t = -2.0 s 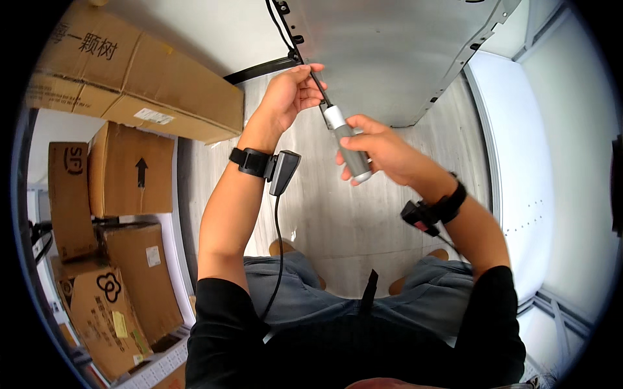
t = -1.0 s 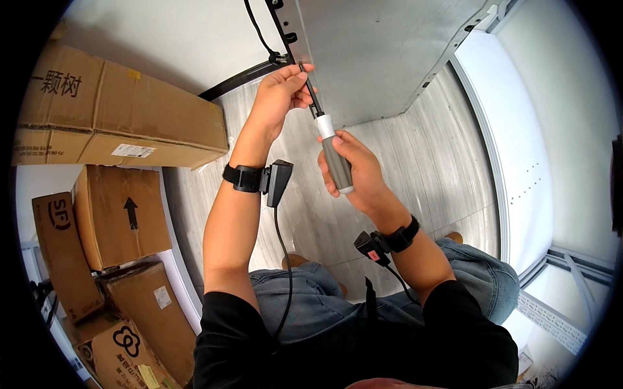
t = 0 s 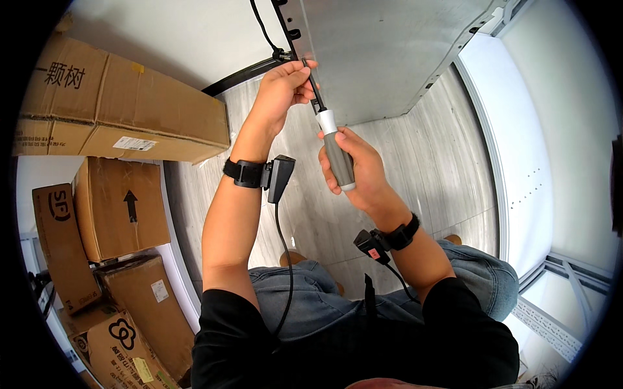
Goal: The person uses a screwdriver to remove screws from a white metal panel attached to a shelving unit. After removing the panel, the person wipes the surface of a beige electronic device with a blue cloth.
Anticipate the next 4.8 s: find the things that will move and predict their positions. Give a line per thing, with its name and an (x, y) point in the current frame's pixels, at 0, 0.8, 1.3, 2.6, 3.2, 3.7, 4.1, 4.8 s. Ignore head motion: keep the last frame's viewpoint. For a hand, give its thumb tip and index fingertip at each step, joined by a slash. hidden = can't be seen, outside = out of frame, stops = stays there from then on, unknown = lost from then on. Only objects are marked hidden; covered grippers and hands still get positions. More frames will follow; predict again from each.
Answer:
gray-handled screwdriver: (329, 128) (331, 129) (324, 131) (334, 132) (339, 132) (340, 136) (371, 146) (536, 166)
small metal screw: (304, 59) (304, 59) (309, 58) (319, 59) (324, 60) (331, 62) (354, 72) (544, 125)
left hand: (305, 68)/(317, 67) (313, 66)/(321, 67) (322, 74)/(323, 68) (333, 75)/(332, 72) (334, 74)/(333, 73) (336, 75)/(339, 71) (335, 61)/(347, 64) (520, 111)/(520, 116)
right hand: (340, 132)/(322, 137) (331, 138)/(327, 136) (324, 159)/(314, 137) (328, 179)/(324, 147) (329, 178)/(330, 152) (342, 180)/(333, 152) (387, 180)/(368, 166) (544, 175)/(532, 175)

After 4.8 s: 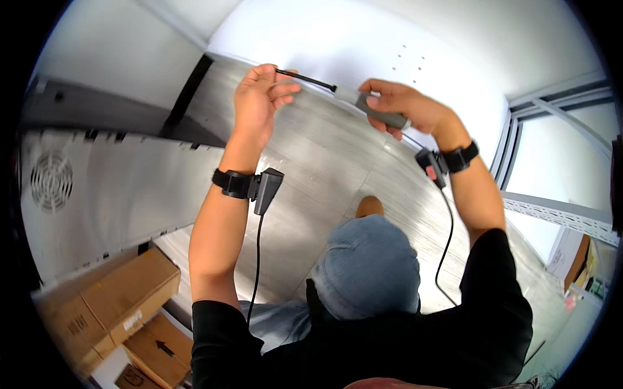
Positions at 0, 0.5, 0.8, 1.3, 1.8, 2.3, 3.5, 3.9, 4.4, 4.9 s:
gray-handled screwdriver: (350, 96) (416, 116) (421, 112) (420, 111) (392, 94) (342, 180) (253, 214) (254, 214) (251, 213) (254, 206)
small metal screw: (275, 69) (381, 72) (395, 73) (401, 72) (415, 77) hidden hidden hidden hidden hidden
left hand: (270, 69)/(279, 70) (367, 81)/(365, 81) (379, 82)/(380, 80) (383, 83)/(384, 78) (352, 80)/(355, 79) (275, 191)/(288, 180) (225, 166)/(236, 160) (224, 166)/(235, 164) (230, 164)/(234, 161) (233, 164)/(236, 163)
right hand: (367, 99)/(360, 106) (422, 123)/(416, 122) (426, 119)/(420, 117) (426, 117)/(419, 117) (404, 104)/(396, 103) (366, 197)/(363, 189) (261, 224)/(256, 218) (256, 227)/(256, 216) (249, 232)/(250, 220) (256, 234)/(260, 221)

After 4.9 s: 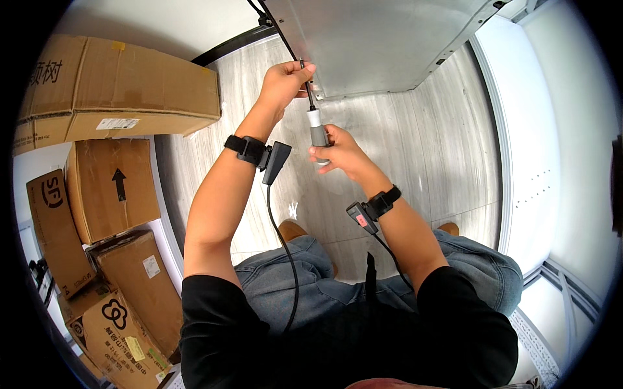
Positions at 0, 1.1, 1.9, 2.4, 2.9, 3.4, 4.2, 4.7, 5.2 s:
gray-handled screwdriver: (314, 120) (314, 121) (317, 122) (320, 121) (318, 124) (379, 145) (427, 139) (405, 121) (391, 114)
small metal screw: (301, 60) (303, 59) (304, 59) (307, 60) (307, 61) (375, 78) (426, 76) (406, 69) (403, 72)
left hand: (311, 67)/(312, 70) (312, 71)/(312, 69) (311, 71)/(315, 68) (315, 65)/(316, 73) (311, 66)/(316, 68) (371, 72)/(377, 73) (425, 78)/(422, 70) (404, 72)/(403, 69) (376, 78)/(374, 74)
right hand: (308, 149)/(313, 140) (309, 159)/(309, 135) (317, 157)/(310, 138) (311, 160)/(318, 143) (321, 157)/(312, 137) (375, 172)/(374, 156) (417, 159)/(412, 145) (399, 139)/(393, 129) (387, 133)/(379, 125)

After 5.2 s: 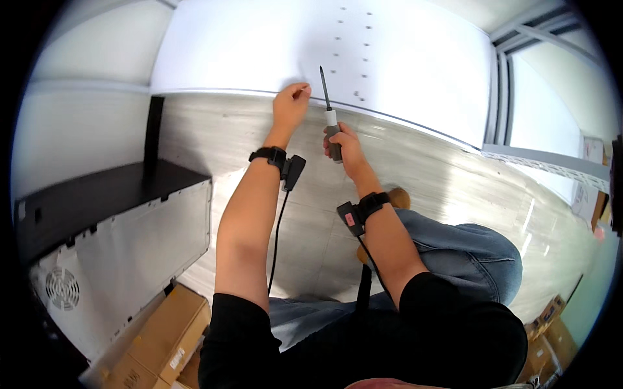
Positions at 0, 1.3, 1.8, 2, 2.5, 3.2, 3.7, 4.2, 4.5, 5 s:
gray-handled screwdriver: (331, 118) (232, 255) (234, 248) (233, 249) (235, 243) (238, 240) (239, 239) (243, 234) (241, 236) (244, 231)
small metal screw: hidden hidden (199, 234) (199, 234) (202, 231) (204, 226) (205, 225) (207, 223) stops
left hand: (308, 89)/(308, 86) (199, 243)/(202, 234) (201, 237)/(205, 230) (201, 236)/(204, 229) (204, 230)/(206, 228) (207, 227)/(208, 224) (209, 224)/(210, 222) (211, 223)/(212, 221) stops
right hand: (331, 137)/(324, 132) (236, 257)/(239, 255) (238, 251)/(241, 250) (237, 250)/(239, 252) (239, 251)/(246, 249) (249, 249)/(249, 244) (251, 255)/(252, 245) (260, 252)/(258, 238) (257, 252)/(253, 243) (260, 251)/(257, 235)

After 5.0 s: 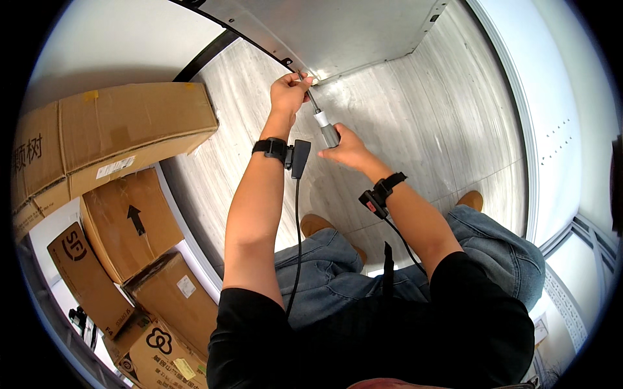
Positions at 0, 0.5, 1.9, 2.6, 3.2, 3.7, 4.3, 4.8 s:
gray-handled screwdriver: (321, 120) (321, 121) (327, 120) (328, 119) (338, 125) (448, 130) (484, 100) (505, 135)
small metal screw: (299, 74) (301, 73) (305, 71) (307, 71) (318, 76) hidden hidden (503, 124)
left hand: (309, 79)/(307, 78) (308, 77)/(309, 77) (297, 74)/(312, 75) (302, 73)/(314, 73) (316, 76)/(323, 76) (431, 71)/(433, 74) (483, 80)/(483, 85) (500, 119)/(500, 124)
right hand: (320, 153)/(328, 136) (326, 149)/(325, 138) (332, 148)/(331, 131) (333, 148)/(333, 130) (345, 151)/(341, 137) (439, 154)/(440, 138) (482, 119)/(479, 108) (499, 150)/(499, 139)

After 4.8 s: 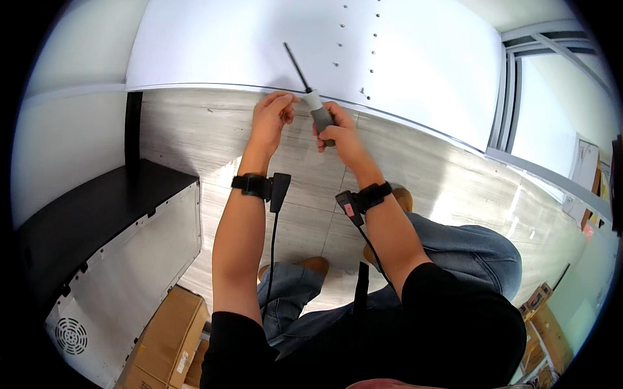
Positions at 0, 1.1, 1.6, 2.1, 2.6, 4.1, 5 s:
gray-handled screwdriver: (313, 101) (350, 117) (236, 186) (231, 249) (216, 249) (215, 245) (220, 238)
small metal screw: (295, 98) (331, 73) hidden hidden hidden hidden hidden
left hand: (287, 96)/(292, 102) (325, 78)/(324, 70) (197, 173)/(201, 162) (201, 243)/(200, 233) (191, 234)/(189, 224) stops
right hand: (322, 134)/(313, 114) (350, 150)/(345, 133) (257, 203)/(250, 193) (244, 258)/(242, 242) (226, 255)/(231, 247) (228, 245)/(229, 250) (229, 248)/(233, 240)

